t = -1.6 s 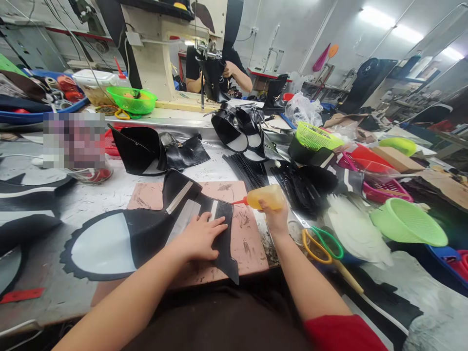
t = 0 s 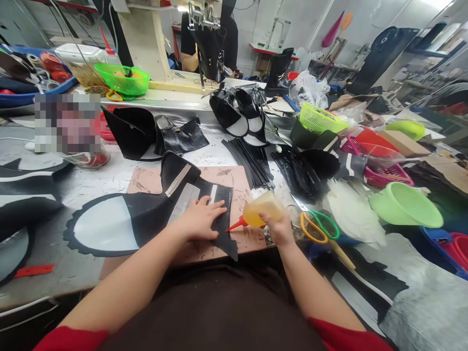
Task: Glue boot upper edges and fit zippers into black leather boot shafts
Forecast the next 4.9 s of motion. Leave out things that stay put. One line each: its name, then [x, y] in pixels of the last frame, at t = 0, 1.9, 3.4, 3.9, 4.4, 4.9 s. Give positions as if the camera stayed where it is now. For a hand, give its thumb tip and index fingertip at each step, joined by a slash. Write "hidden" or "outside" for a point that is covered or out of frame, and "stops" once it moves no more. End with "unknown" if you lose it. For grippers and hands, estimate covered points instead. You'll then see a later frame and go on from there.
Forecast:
glue squeeze bottle with red nozzle: [260, 211] [287, 209] hidden [226, 185] [235, 199] [240, 203]
right hand: [258, 210]/[263, 201] [300, 208]/[283, 201] unknown

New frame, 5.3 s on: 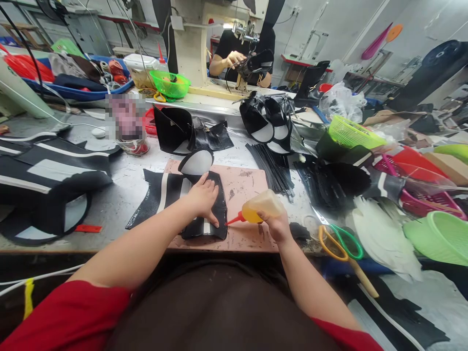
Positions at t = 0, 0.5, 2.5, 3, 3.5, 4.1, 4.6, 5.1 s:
glue squeeze bottle with red nozzle: [260, 208] [261, 216] [310, 199] stops
black leather boot upper: [180, 200] [180, 200] hidden outside outside stops
black leather boot upper: [384, 314] [384, 314] [384, 314] [384, 314] [384, 314] [351, 310] hidden hidden
right hand: [256, 210]/[261, 200] [258, 222]/[264, 208] unknown

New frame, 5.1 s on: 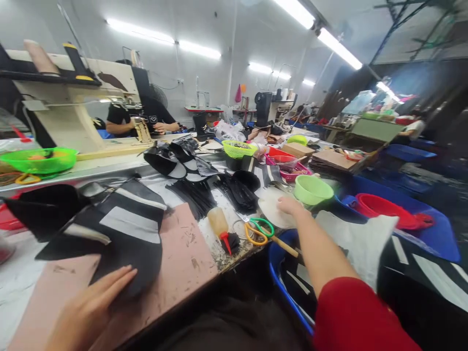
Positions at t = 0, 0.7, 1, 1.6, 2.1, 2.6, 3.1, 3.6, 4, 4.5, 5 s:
glue squeeze bottle with red nozzle: [219, 224] [219, 224] [219, 224] [219, 224] [219, 224] [218, 238] [229, 213] [198, 223] [195, 225] [195, 227] [195, 231]
black leather boot upper: hidden [121, 254] [124, 257] [126, 255] [129, 253] [92, 331] [97, 297] [97, 293] [95, 293] [92, 293] [92, 294]
white toe reinforcement piece: [273, 208] [134, 316] [125, 320] [134, 318] [131, 337] outside outside outside stops
right hand: [276, 203]/[276, 206] [139, 308]/[142, 301] [145, 300]/[138, 287] [150, 297]/[145, 284] [128, 343]/[121, 309] [206, 231]/[222, 221] [229, 206]/[225, 210] [195, 226]/[207, 215] [191, 227]/[206, 216] [192, 228]/[206, 217] [193, 234]/[206, 222]

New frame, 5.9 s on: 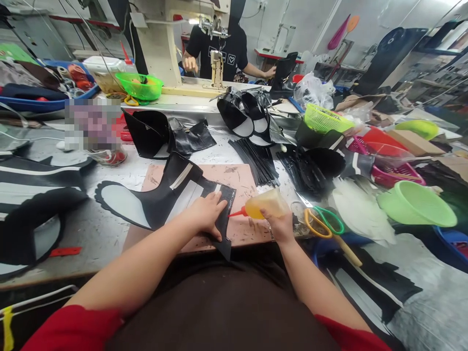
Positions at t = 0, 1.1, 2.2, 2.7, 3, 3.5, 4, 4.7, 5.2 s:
glue squeeze bottle with red nozzle: [263, 205] [260, 220] [261, 219] [303, 209] [313, 207] [289, 202] [242, 174] [233, 169] [234, 188]
black leather boot upper: [172, 200] [173, 201] [172, 200] [190, 206] [159, 215] [161, 212] stops
white toe reinforcement piece: [123, 203] [124, 203] [123, 203] [148, 185] [157, 182] [172, 176] [185, 172] stops
left hand: [219, 241]/[225, 202] [219, 244]/[226, 202] [219, 244]/[226, 202] [187, 229]/[192, 224] [127, 218]/[147, 218] [205, 219]/[200, 219] [195, 240]/[202, 198] stops
right hand: [259, 205]/[269, 196] [258, 221]/[266, 207] [259, 226]/[263, 204] [307, 208]/[298, 200] [319, 206]/[307, 197] [295, 201]/[286, 192] [241, 174]/[247, 168] [229, 173]/[239, 166] [231, 189]/[240, 179]

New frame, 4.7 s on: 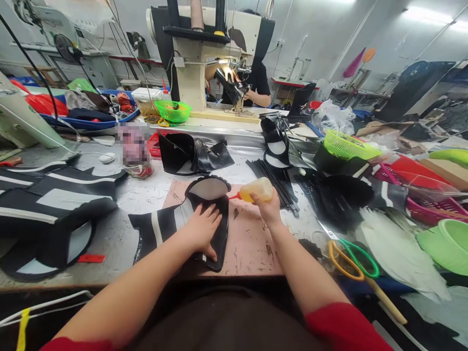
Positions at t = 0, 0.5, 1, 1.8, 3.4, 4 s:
glue squeeze bottle with red nozzle: [256, 191] [257, 210] [263, 224] [262, 243] [295, 210] [299, 208]
black leather boot upper: [181, 222] [181, 224] [180, 225] [181, 225] [180, 225] [221, 198]
white toe reinforcement piece: [208, 188] [210, 188] [210, 187] [211, 188] [205, 182] [149, 174]
left hand: [215, 259]/[223, 216] [215, 261]/[225, 217] [217, 261]/[226, 218] [216, 261]/[225, 217] [210, 214]/[219, 213] [202, 175]/[196, 177]
right hand: [251, 194]/[261, 187] [254, 211]/[262, 201] [262, 227]/[267, 216] [257, 251]/[265, 231] [289, 197]/[293, 205] [301, 256]/[288, 257]

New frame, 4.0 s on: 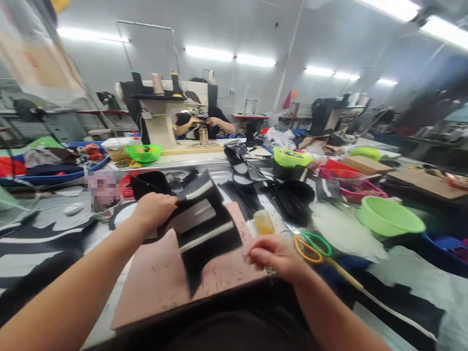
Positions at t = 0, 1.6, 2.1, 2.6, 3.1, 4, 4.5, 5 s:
black leather boot upper: [194, 222] [347, 188] [355, 190] stops
black leather boot upper: [391, 312] [391, 312] [391, 312] [391, 312] [393, 309] [252, 245] [195, 220] [201, 208]
right hand: [250, 250]/[246, 255] [350, 192]/[345, 191] [420, 300]/[410, 293] outside outside [346, 194]/[343, 195] [349, 230]/[345, 230] [338, 216]/[337, 217]

